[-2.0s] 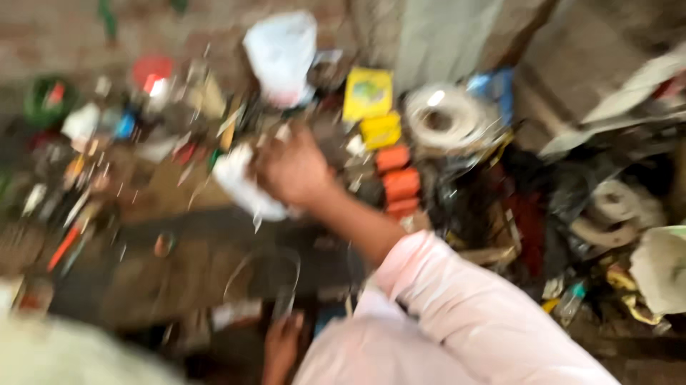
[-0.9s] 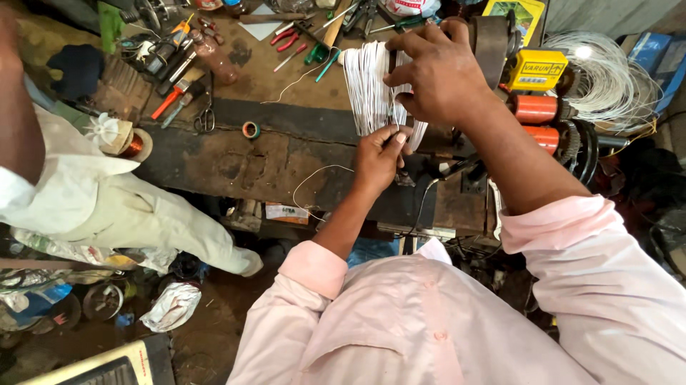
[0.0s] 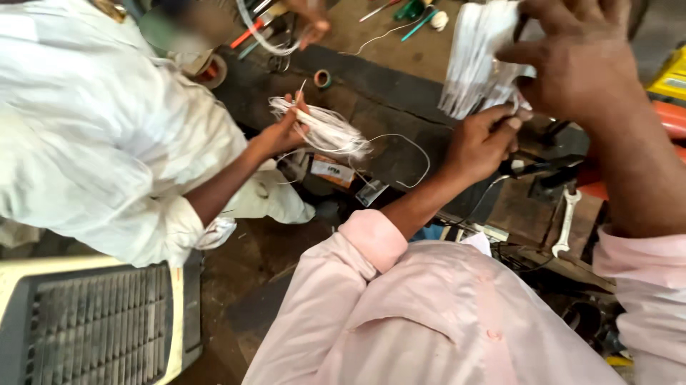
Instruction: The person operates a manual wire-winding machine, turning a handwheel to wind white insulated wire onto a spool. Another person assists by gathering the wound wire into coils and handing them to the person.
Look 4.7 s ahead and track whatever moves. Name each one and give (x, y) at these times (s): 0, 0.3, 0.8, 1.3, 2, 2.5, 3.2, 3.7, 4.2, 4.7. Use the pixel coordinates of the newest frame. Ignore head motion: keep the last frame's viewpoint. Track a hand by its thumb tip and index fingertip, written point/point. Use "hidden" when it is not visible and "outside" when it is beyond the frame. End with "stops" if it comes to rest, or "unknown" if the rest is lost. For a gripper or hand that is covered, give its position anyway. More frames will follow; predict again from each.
loose thin white wire coil: hidden hidden hidden hidden (349, 132) (349, 132) (368, 148) (368, 145) (353, 114) (368, 128)
spool wound with white wire: (493, 59) (489, 63) (495, 77) (492, 85) (492, 87) (491, 90) (491, 101) stops
left hand: (517, 122)/(527, 117) (501, 134)/(508, 128) (401, 203)/(403, 203) (405, 206)/(406, 204) (383, 187)/(382, 183) (397, 204)/(396, 202) (389, 201)/(383, 191) (381, 182)/(380, 182) (363, 141)/(361, 136) (322, 130)/(323, 128)
right hand: (529, 85)/(510, 56) (523, 84)/(517, 66) (513, 84)/(512, 60) (509, 86)/(513, 68) (511, 90)/(515, 71) (508, 88)/(511, 71) (521, 94)/(530, 82) unknown

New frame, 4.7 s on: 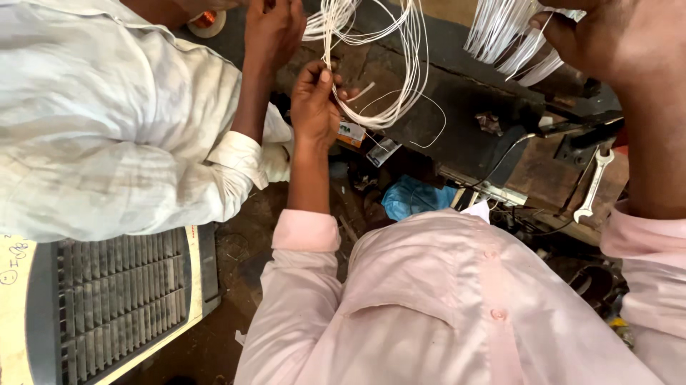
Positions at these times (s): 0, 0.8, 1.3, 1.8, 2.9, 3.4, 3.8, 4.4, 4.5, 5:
loose thin white wire coil: (377, 62) (414, 79) (443, 106) (380, 122) (429, 126) stops
spool wound with white wire: (523, 34) (537, 10) outside (537, 4) (536, 18) (537, 16) (538, 10) stops
left hand: (326, 71)/(328, 68) (351, 107)/(356, 101) (352, 119)/(358, 114) (366, 129)/(370, 119) (333, 16)/(326, 9) (320, 4)/outside (314, 17)/outside (310, 24)/(304, 13) (306, 23)/(302, 13) (293, 19)/(293, 11)
right hand: (553, 22)/(565, 14) (568, 28)/(561, 9) (571, 22)/(566, 3) (573, 21)/outside (557, 39)/(565, 12) (554, 41)/(561, 16) (546, 38)/(558, 10) (553, 37)/(563, 12) stops

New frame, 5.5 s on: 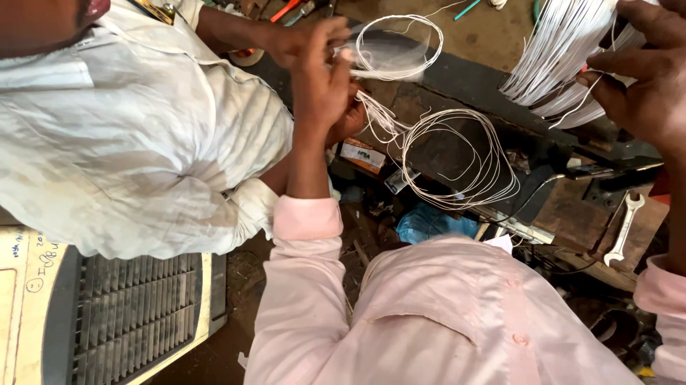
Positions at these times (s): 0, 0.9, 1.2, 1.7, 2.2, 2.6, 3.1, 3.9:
thick white wire coil: (381, 115) (381, 115) (381, 115) (381, 115) (344, 89) (377, 116) (379, 132) (385, 161)
spool wound with white wire: (568, 59) (570, 67) (568, 75) (566, 70) (564, 62) (567, 64) (565, 69) (563, 61)
left hand: (341, 53)/(336, 30) (328, 75)/(320, 60) (390, 156)/(384, 136) (433, 186)/(430, 166) (370, 85)/(370, 80) (370, 108)/(378, 106) (361, 134)/(364, 130) (373, 170)/(365, 150)
right hand: (585, 78)/(596, 62) (590, 79)/(603, 62) (588, 80)/(600, 65) (580, 70)/(596, 55) (584, 72)/(589, 54) (587, 73)/(595, 54) (586, 71)/(592, 53) (592, 50)/(593, 38)

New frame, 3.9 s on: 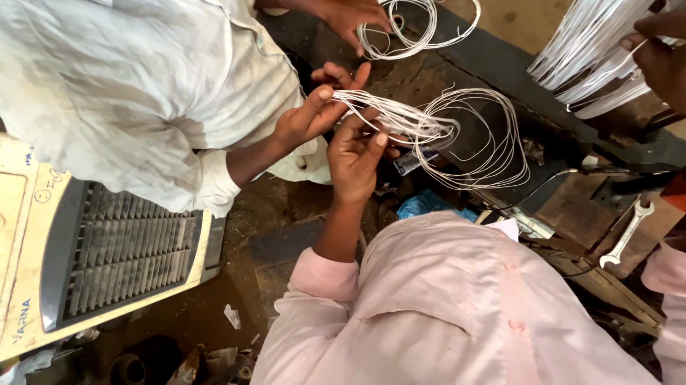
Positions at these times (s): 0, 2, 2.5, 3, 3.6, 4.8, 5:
loose thin white wire coil: (471, 139) (471, 139) (474, 141) (480, 131) (465, 50) (324, 124) (319, 136)
thick white wire coil: (394, 120) (341, 104) (344, 35) stops
spool wound with white wire: (600, 51) (638, 31) (624, 57) (613, 80) (630, 33) (621, 30) (613, 27)
left hand: (381, 135)/(376, 113) (342, 118)/(334, 115) (435, 164)/(426, 151) (445, 136)/(449, 125) (432, 95)/(445, 83) (343, 124)/(343, 109) (343, 138)/(346, 122)
right hand: (634, 43)/(638, 30) outside unknown

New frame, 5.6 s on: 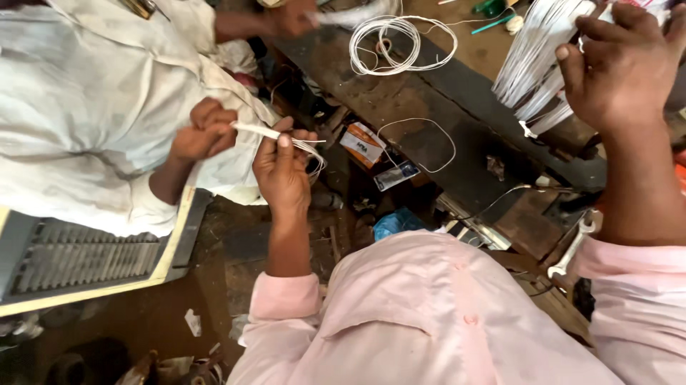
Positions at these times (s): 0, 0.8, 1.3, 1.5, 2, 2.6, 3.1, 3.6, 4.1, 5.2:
loose thin white wire coil: (277, 139) (229, 69) stops
left hand: (284, 136)/(287, 122) (414, 190)/(413, 174) (449, 179)/(450, 157) (448, 177)/(448, 155) (454, 179)/(455, 159) (458, 177)/(458, 159) (436, 157)/(430, 123) (426, 159)/(413, 119) (438, 172)/(436, 155) (447, 236)/(437, 214)
right hand: (578, 58)/(592, 67) (580, 51)/(586, 57) (576, 40)/(582, 42) (581, 41)/(585, 45) (573, 46)/(578, 51) (580, 41)/(577, 49) (583, 47)/(581, 54) (579, 42)/(578, 44) (571, 41)/(568, 55) unknown

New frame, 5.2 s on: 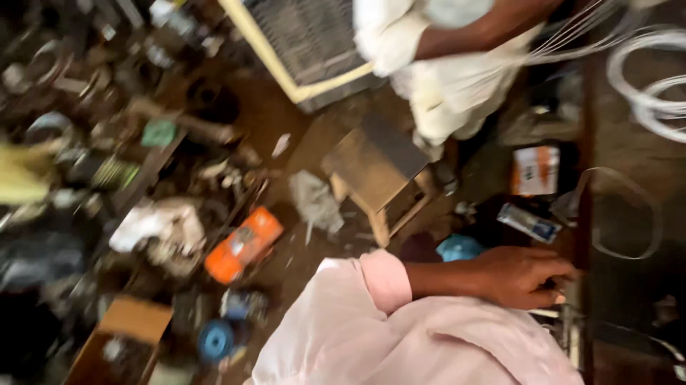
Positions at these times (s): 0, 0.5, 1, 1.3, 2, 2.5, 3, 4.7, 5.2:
small white wire coil: (673, 102) (673, 102) (673, 102) (673, 102) (673, 102) (673, 102) (673, 102) (673, 102) (679, 122)
left hand: (560, 297)/(573, 275) (556, 307)/(570, 282) (632, 249)/(661, 234) outside outside outside outside outside (664, 91)/(670, 86)

